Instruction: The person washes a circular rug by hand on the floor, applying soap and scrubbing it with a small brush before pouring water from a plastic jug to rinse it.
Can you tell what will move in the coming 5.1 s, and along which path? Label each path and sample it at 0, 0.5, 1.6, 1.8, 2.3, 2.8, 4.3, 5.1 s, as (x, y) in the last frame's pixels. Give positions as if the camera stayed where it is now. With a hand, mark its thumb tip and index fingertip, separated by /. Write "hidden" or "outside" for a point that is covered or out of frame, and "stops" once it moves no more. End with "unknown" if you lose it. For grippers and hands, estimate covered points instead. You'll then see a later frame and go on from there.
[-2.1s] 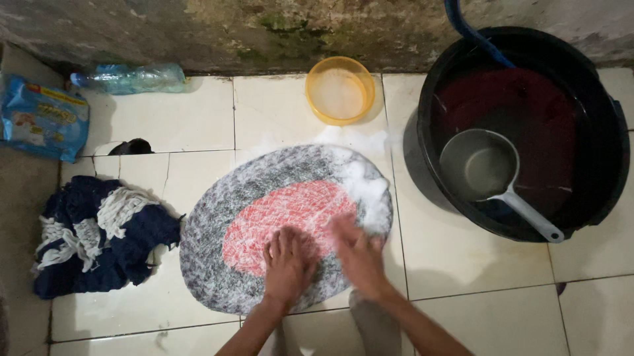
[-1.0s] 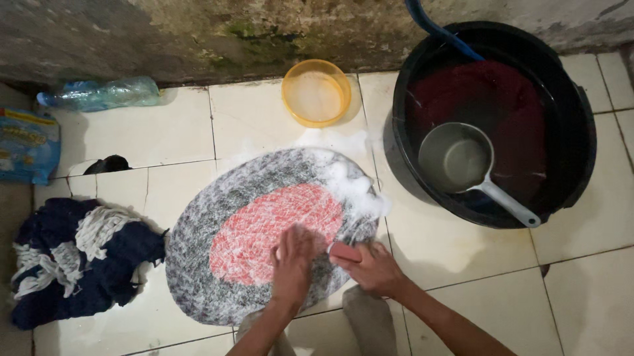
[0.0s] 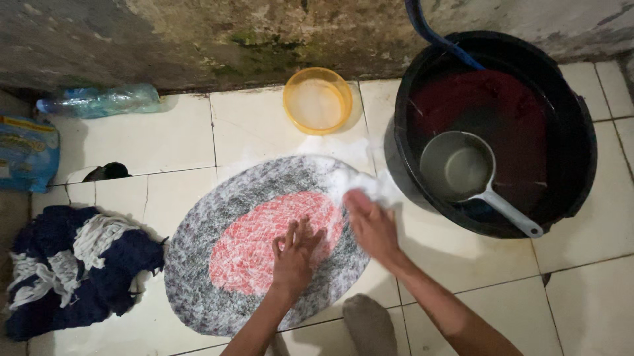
small red scrub brush: (360, 206) (365, 176) (342, 152) (297, 181) (378, 186) (388, 217) (289, 226) (380, 191)
left hand: (311, 259)/(321, 230) (310, 259)/(314, 224) (310, 264)/(301, 219) (301, 268)/(300, 221) (308, 266)/(299, 222) (306, 268)/(297, 224) (274, 263)/(246, 231) (208, 226)/(191, 207)
right hand: (353, 216)/(349, 196) (355, 188)/(353, 165) (329, 165)/(328, 145) (289, 187)/(284, 169) (363, 194)/(370, 172) (375, 226)/(382, 204) (279, 247)/(265, 232) (368, 207)/(392, 175)

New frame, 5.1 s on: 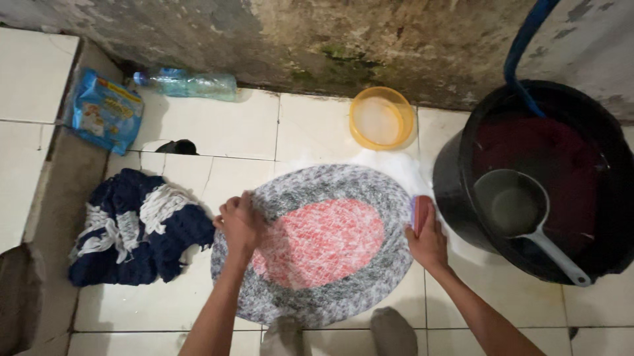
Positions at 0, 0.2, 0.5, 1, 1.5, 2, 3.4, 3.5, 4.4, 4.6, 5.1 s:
small red scrub brush: (421, 215) (423, 216) (427, 227) (437, 262) (441, 273) stops
grey plastic water dipper: hidden hidden hidden hidden (502, 189) (517, 193) (323, 180) (314, 185) (353, 166) (363, 165) (399, 182)
left hand: (258, 212)/(247, 191) (248, 207)/(250, 197) (257, 197)/(259, 187) (302, 197)/(297, 176) (431, 241)/(433, 221) (479, 227)/(478, 205) (260, 216)/(259, 208) (253, 219)/(255, 213) (303, 236)/(302, 228) (309, 228)/(307, 219) (344, 232)/(346, 222)
right hand: (406, 227)/(436, 202) (407, 229)/(436, 206) (412, 240)/(443, 219) (427, 277)/(456, 258) (525, 225)/(553, 213) (549, 219)/(555, 236) (346, 214)/(373, 200) (340, 218)/(365, 211) (387, 201)/(408, 185) (399, 202)/(421, 189) (442, 221)/(459, 211)

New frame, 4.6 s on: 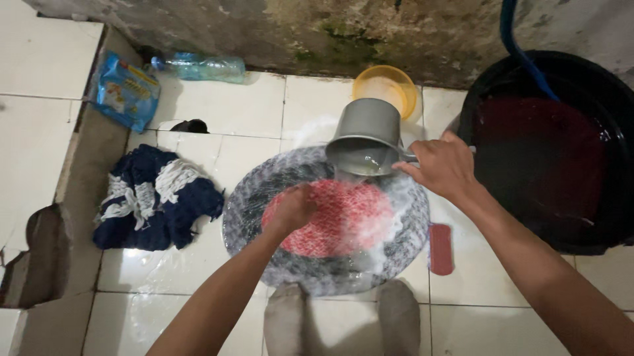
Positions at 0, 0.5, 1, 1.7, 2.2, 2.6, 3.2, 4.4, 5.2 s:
grey plastic water dipper: (365, 139) (404, 154) (577, 133) (540, 172) (572, 142) (516, 127) (390, 101) (354, 176) (568, 178)
left hand: (313, 202)/(312, 194) (347, 207)/(349, 197) (436, 182)/(437, 168) (471, 178)/(467, 159) (449, 168)/(442, 156) (410, 168)/(412, 156) (320, 151)/(321, 154) (292, 214)/(295, 211) (374, 207)/(375, 198)
right hand: (396, 171)/(418, 159) (438, 190)/(455, 180) (542, 186)/(569, 203) (535, 211)/(549, 213) (558, 189)/(576, 217) (510, 176)/(526, 192) (397, 145)/(416, 143) (381, 220)/(397, 215) (577, 216)/(586, 229)

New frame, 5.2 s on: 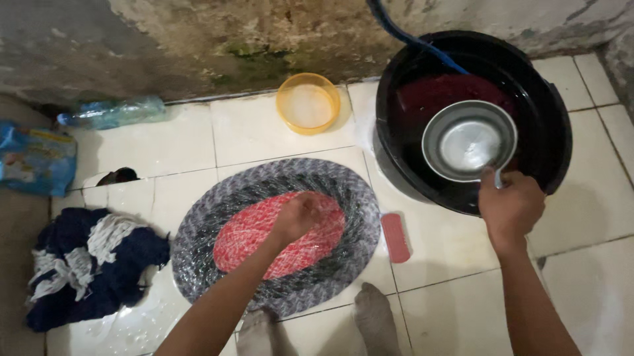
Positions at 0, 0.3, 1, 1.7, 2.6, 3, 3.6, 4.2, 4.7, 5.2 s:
oval grey and pink braided rug: (277, 236) (277, 236) (277, 236) (281, 238) (275, 164) (286, 215) (289, 234) (291, 235) (290, 232) (285, 227)
grey plastic water dipper: (470, 141) (479, 135) (452, 151) stops
left hand: (318, 212)/(318, 203) (316, 212)/(313, 205) (257, 230)/(252, 206) (235, 205)/(216, 190) (198, 169)/(194, 158) (235, 274)/(237, 263) (248, 299)/(248, 274) (256, 186)/(243, 184) (255, 191)/(247, 191) (247, 185)/(232, 167)
right hand: (488, 173)/(499, 182) (471, 178)/(502, 162) (312, 203)/(310, 183) (305, 180)/(311, 165) (344, 146)/(354, 136) (362, 245)/(359, 240) (355, 268)/(343, 257) (322, 161)/(331, 164) (325, 165)/(334, 169) (321, 154)/(331, 145)

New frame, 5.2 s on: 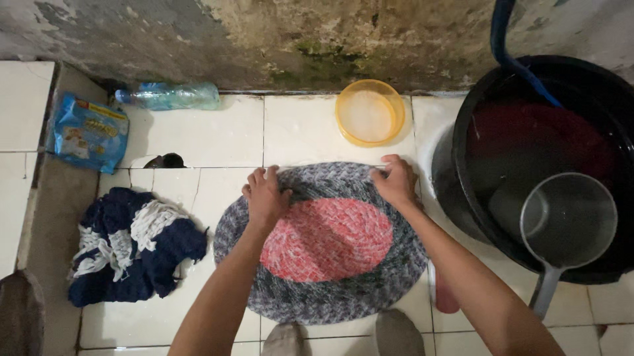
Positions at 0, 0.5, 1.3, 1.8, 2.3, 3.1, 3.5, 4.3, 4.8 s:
oval grey and pink braided rug: (322, 241) (323, 254) stops
small red scrub brush: (444, 292) (444, 292) (444, 292) (444, 292) (444, 292) (444, 292) (451, 283) (464, 266) (426, 256)
yellow plastic bowl: (369, 113) (364, 114) (353, 150) (321, 186) (378, 198) (365, 133) (357, 125) stops
left hand: (289, 192)/(276, 170) (304, 215)/(301, 190) (300, 211)/(294, 193) (273, 233)/(269, 219) (307, 246)/(308, 227) (334, 249)/(330, 211) (334, 254)/(330, 209) (321, 261)/(315, 219) (373, 274)/(371, 232)
right hand: (372, 170)/(384, 161) (376, 138)/(373, 133) (378, 168)/(383, 142) (356, 193)/(355, 168) (412, 205)/(409, 181) (380, 151)/(377, 144) (368, 159)/(370, 155) (420, 258)/(431, 236) (396, 262)/(399, 240)

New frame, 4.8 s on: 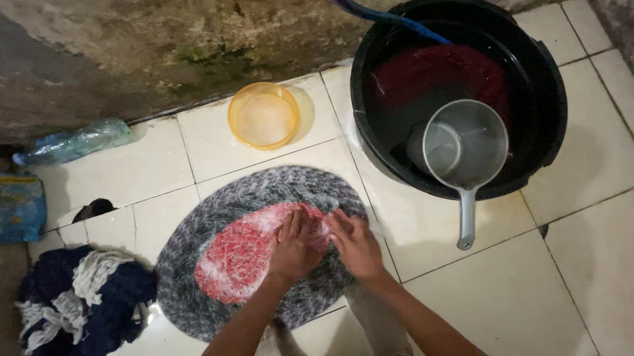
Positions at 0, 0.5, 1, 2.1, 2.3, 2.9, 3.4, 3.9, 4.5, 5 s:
small red scrub brush: (337, 224) (361, 207) (366, 202) (353, 185) (359, 211) (354, 204) (346, 180) (359, 233) (361, 230) (359, 240)
left hand: (321, 255)/(308, 216) (330, 240)/(331, 214) (326, 242)/(331, 218) (327, 243)/(329, 220) (327, 244)/(330, 221) (319, 248)/(327, 219) (321, 257)/(328, 227) (331, 263)/(330, 229) (328, 265)/(330, 231) (325, 262)/(329, 228)
right hand: (337, 236)/(334, 215) (351, 226)/(349, 203) (354, 215)/(350, 194) (343, 202)/(341, 182) (353, 226)/(349, 206) (346, 216)/(343, 197) (339, 190)/(336, 171) (355, 243)/(349, 227) (359, 235)/(355, 223) (354, 252)/(347, 231)

